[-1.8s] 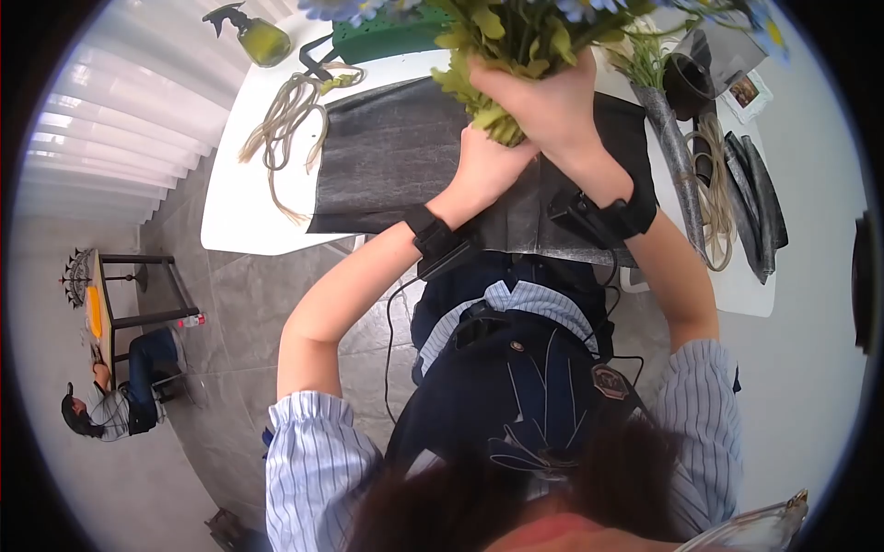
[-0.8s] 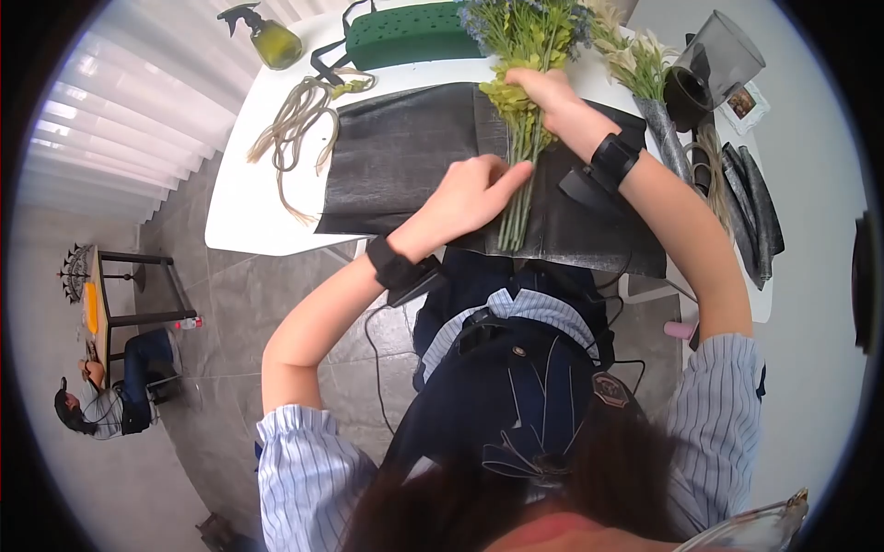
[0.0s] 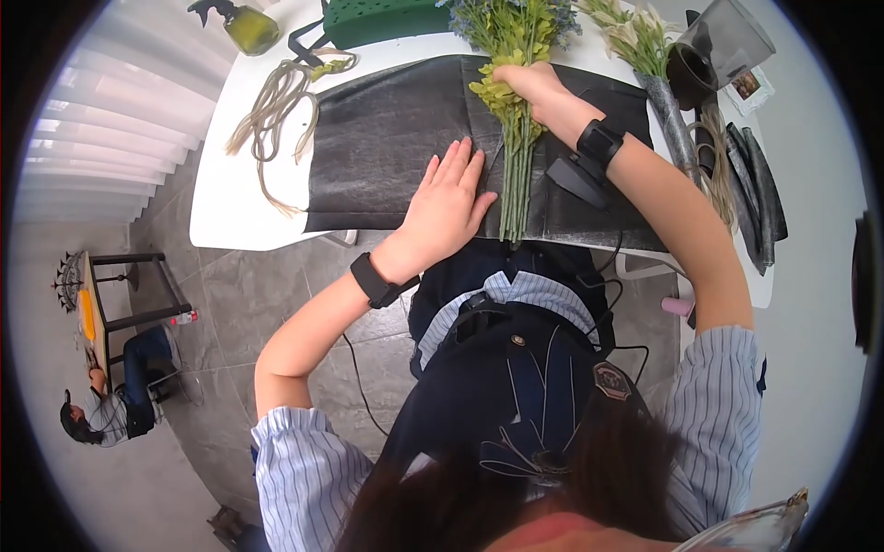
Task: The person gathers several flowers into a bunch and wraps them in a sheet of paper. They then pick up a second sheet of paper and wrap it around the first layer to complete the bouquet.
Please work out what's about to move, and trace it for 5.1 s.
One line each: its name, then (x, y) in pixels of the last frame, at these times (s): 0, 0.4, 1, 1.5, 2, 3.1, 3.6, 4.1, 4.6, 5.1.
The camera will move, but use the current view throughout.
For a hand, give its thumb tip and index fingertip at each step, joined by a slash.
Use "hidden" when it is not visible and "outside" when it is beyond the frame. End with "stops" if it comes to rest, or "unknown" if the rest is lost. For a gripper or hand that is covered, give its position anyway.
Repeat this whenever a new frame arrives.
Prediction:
bunch of blue and white daisies: (517, 76) (515, 72) (506, 60) (508, 58) (518, 53) (527, 48) (521, 48) (518, 54) (524, 52) (525, 49)
black and silver wrapping paper sheet: (472, 138) (472, 138) (472, 138) (472, 138) (486, 144) (605, 158) (605, 158) (540, 141) (556, 152) (556, 152)
left hand: (490, 197)/(482, 152) (525, 230)/(527, 166) (538, 222)/(523, 163) (352, 102)/(332, 56) (354, 78)/(344, 82) (683, 109)/(655, 114) (443, 45)/outside (357, 94)/(353, 68) (538, 168)/(495, 92) (541, 157)/(526, 110)
right hand: (494, 75)/(503, 76) (492, 75)/(506, 78) (473, 79)/(530, 12) (486, 96)/(498, 43) (487, 93)/(501, 42) (481, 75)/(504, 40) (493, 92)/(507, 44) (487, 94)/(505, 44) (481, 96)/(503, 44) (493, 70)/(504, 45)

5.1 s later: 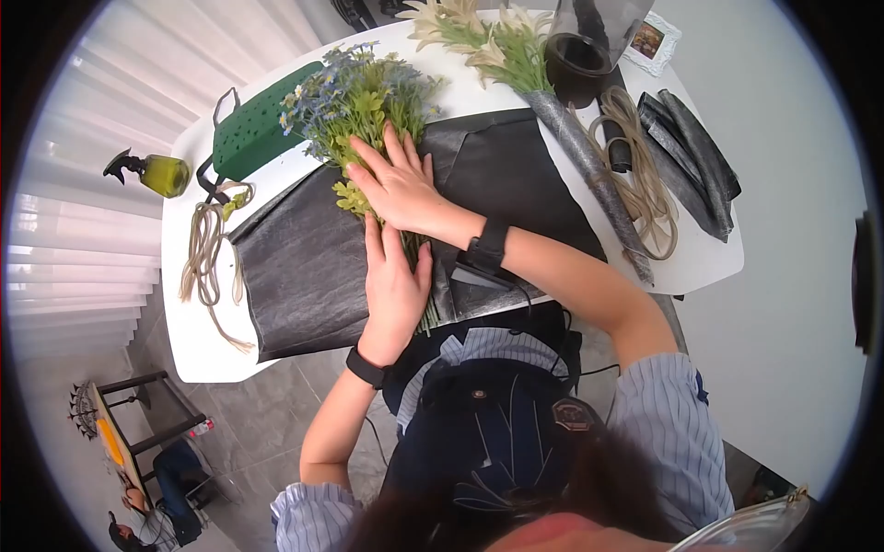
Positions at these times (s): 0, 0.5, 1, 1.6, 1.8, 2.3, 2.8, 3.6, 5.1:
bunch of blue and white daisies: (373, 141) (378, 166) (376, 163) (375, 170) (375, 172) (378, 172) (371, 169) (357, 167) (373, 161)
black and silver wrapping paper sheet: (445, 190) (445, 190) (445, 190) (445, 190) (445, 190) (445, 190) (445, 190) (445, 190) (366, 274)
wrapped bouquet of cream lilies: (569, 135) (574, 131) (592, 127) (581, 134) (585, 129) (594, 133) (571, 121) stops
left hand: (423, 246)/(391, 210) (423, 245)/(403, 211) (424, 244)/(404, 211) (422, 244)/(403, 210) (421, 246)/(402, 213) (422, 243)/(403, 211) (423, 247)/(401, 213) (418, 247)/(397, 218) (316, 197)/(310, 202)
right hand: (350, 179)/(359, 140) (571, 141)/(579, 112) (601, 115)/(584, 114) (567, 148)/(573, 129) (576, 127)/(566, 133) (582, 119)/(560, 126) (589, 136)/(523, 131) (369, 201)/(359, 158) (367, 215)/(368, 159)

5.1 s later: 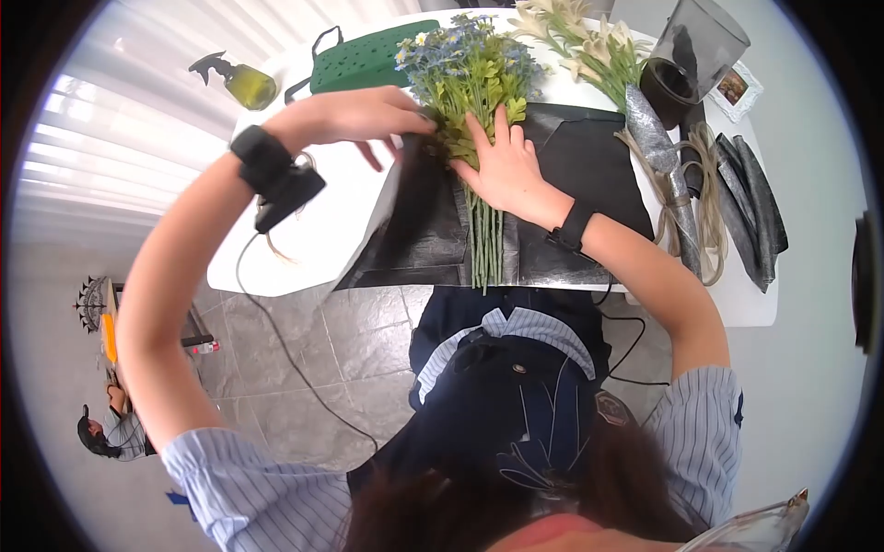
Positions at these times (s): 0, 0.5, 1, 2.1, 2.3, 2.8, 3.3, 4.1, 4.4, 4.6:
bunch of blue and white daisies: (478, 117) (491, 96) (478, 63) (476, 117) (474, 117) (475, 122) (486, 123) (471, 120) stops
black and silver wrapping paper sheet: (456, 210) (467, 211) (500, 211) (453, 204) (453, 204) (453, 204) (453, 204) (447, 200) (444, 200) (424, 198)
left hand: (433, 123)/(418, 131) (471, 83)/(468, 100) (532, 98)/(520, 118) (352, 200)/(330, 169) (359, 205)/(350, 185) (475, 251)/(455, 188) (476, 250)/(460, 190) (344, 237)/(300, 242) (324, 236)/(311, 241) (324, 226)/(328, 222)
right hand: (460, 165)/(473, 114) (476, 158)/(480, 115) (478, 181)/(469, 153) (459, 165)/(470, 113) (456, 167)/(471, 114) (457, 166)/(468, 103) (453, 172)/(504, 104) (455, 162)/(491, 107) (451, 165)/(495, 110) (453, 165)/(496, 112)

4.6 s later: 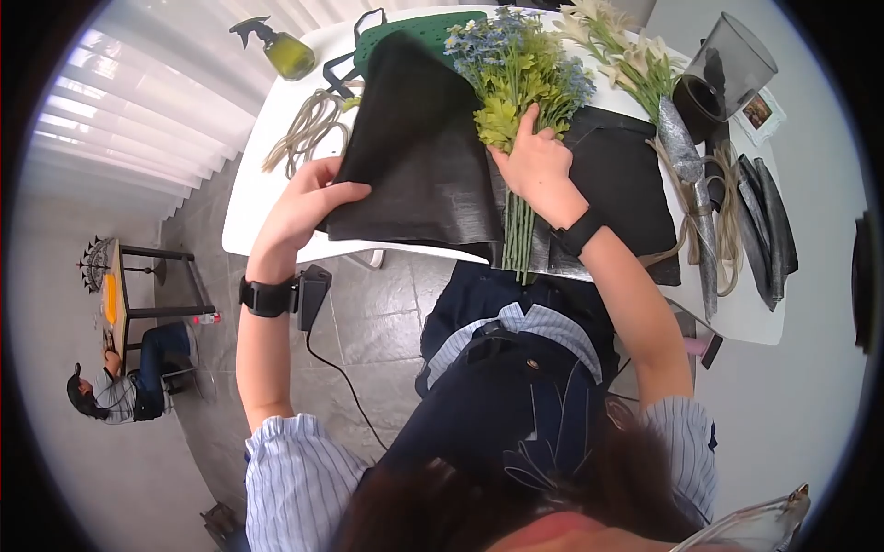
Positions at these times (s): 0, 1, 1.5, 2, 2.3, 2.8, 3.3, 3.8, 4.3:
bunch of blue and white daisies: (519, 108) (523, 112) (524, 110) (529, 125) (530, 125) (503, 64) (509, 60) (513, 58) (522, 66)
black and silver wrapping paper sheet: (470, 172) (480, 176) (472, 181) (481, 201) (487, 207) (530, 184) (582, 165) (598, 161) (594, 170)
left hand: (367, 185)/(371, 183) (544, 248)/(504, 195) (478, 219)/(470, 206) (473, 242)/(467, 229) (477, 241)/(472, 227) (536, 262)/(537, 226) (516, 192)/(504, 158) (530, 159)/(522, 123) (559, 179)/(569, 147)
right hand: (493, 149)/(539, 105) (499, 158)/(539, 107) (511, 148)/(546, 99) (510, 158)/(550, 109) (510, 164)/(550, 116) (520, 172)/(543, 125) (525, 178)/(543, 134) (563, 184)/(575, 149) (582, 185)/(591, 156)

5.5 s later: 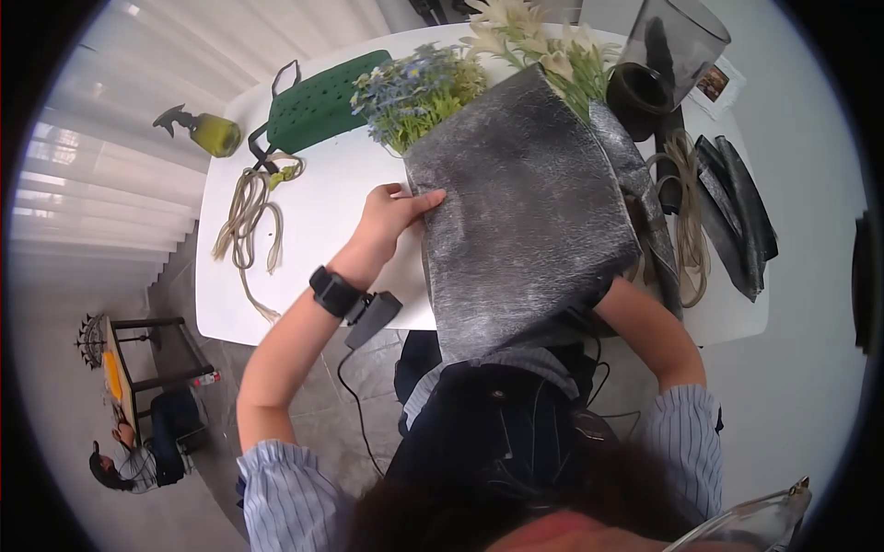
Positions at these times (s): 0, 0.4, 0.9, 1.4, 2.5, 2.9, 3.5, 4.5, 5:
bunch of blue and white daisies: (428, 110) (441, 106) (394, 86) (257, 137) (277, 140) (246, 148) (241, 153) (146, 207) (148, 216)
black and silver wrapping paper sheet: (522, 221) (531, 232) (531, 212) (450, 299) (408, 270) (499, 216) (461, 195) (373, 153) (367, 156)
left hand: (439, 190)/(412, 189) (467, 183)/(458, 184) (453, 186)/(449, 157) unknown
right hand: (504, 222)/(506, 186) (516, 220)/(516, 185) (503, 223)/(502, 188) (384, 216)/(400, 166) (405, 215)/(409, 139) (436, 284)/(415, 231) (438, 174)/(412, 113) (518, 235)/(511, 218) (509, 237)/(510, 212)

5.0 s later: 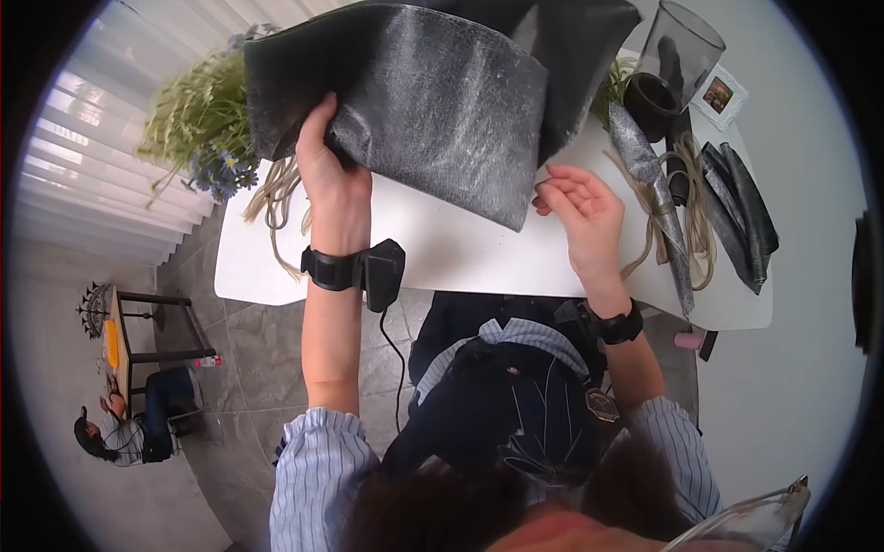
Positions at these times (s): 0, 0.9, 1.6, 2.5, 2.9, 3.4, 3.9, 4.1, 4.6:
bunch of blue and white daisies: (224, 121) (246, 98) (278, 69) (292, 58) (246, 65) (252, 76) (249, 74) (308, 82) (325, 113)
black and silver wrapping paper sheet: (435, 108) (452, 125) (498, 136) (514, 145) (487, 118) (484, 101) (457, 118) (482, 178) (483, 218)
left hand: (331, 96)/(329, 81) (368, 90)/(365, 73) (430, 91)/(411, 61) (435, 79)/(412, 60) (386, 73)/(370, 63) (362, 75)/(365, 65) (357, 93)/(372, 80) (389, 144)/(390, 123) (415, 193)/(411, 162)
right hand: (546, 188)/(547, 168) (500, 208)/(500, 162) (485, 215)/(492, 160) (483, 206)/(496, 148) (553, 181)/(560, 134) (573, 144)/(559, 147) (581, 116)/(553, 128) (611, 124)/(548, 117) (516, 172)/(526, 87)

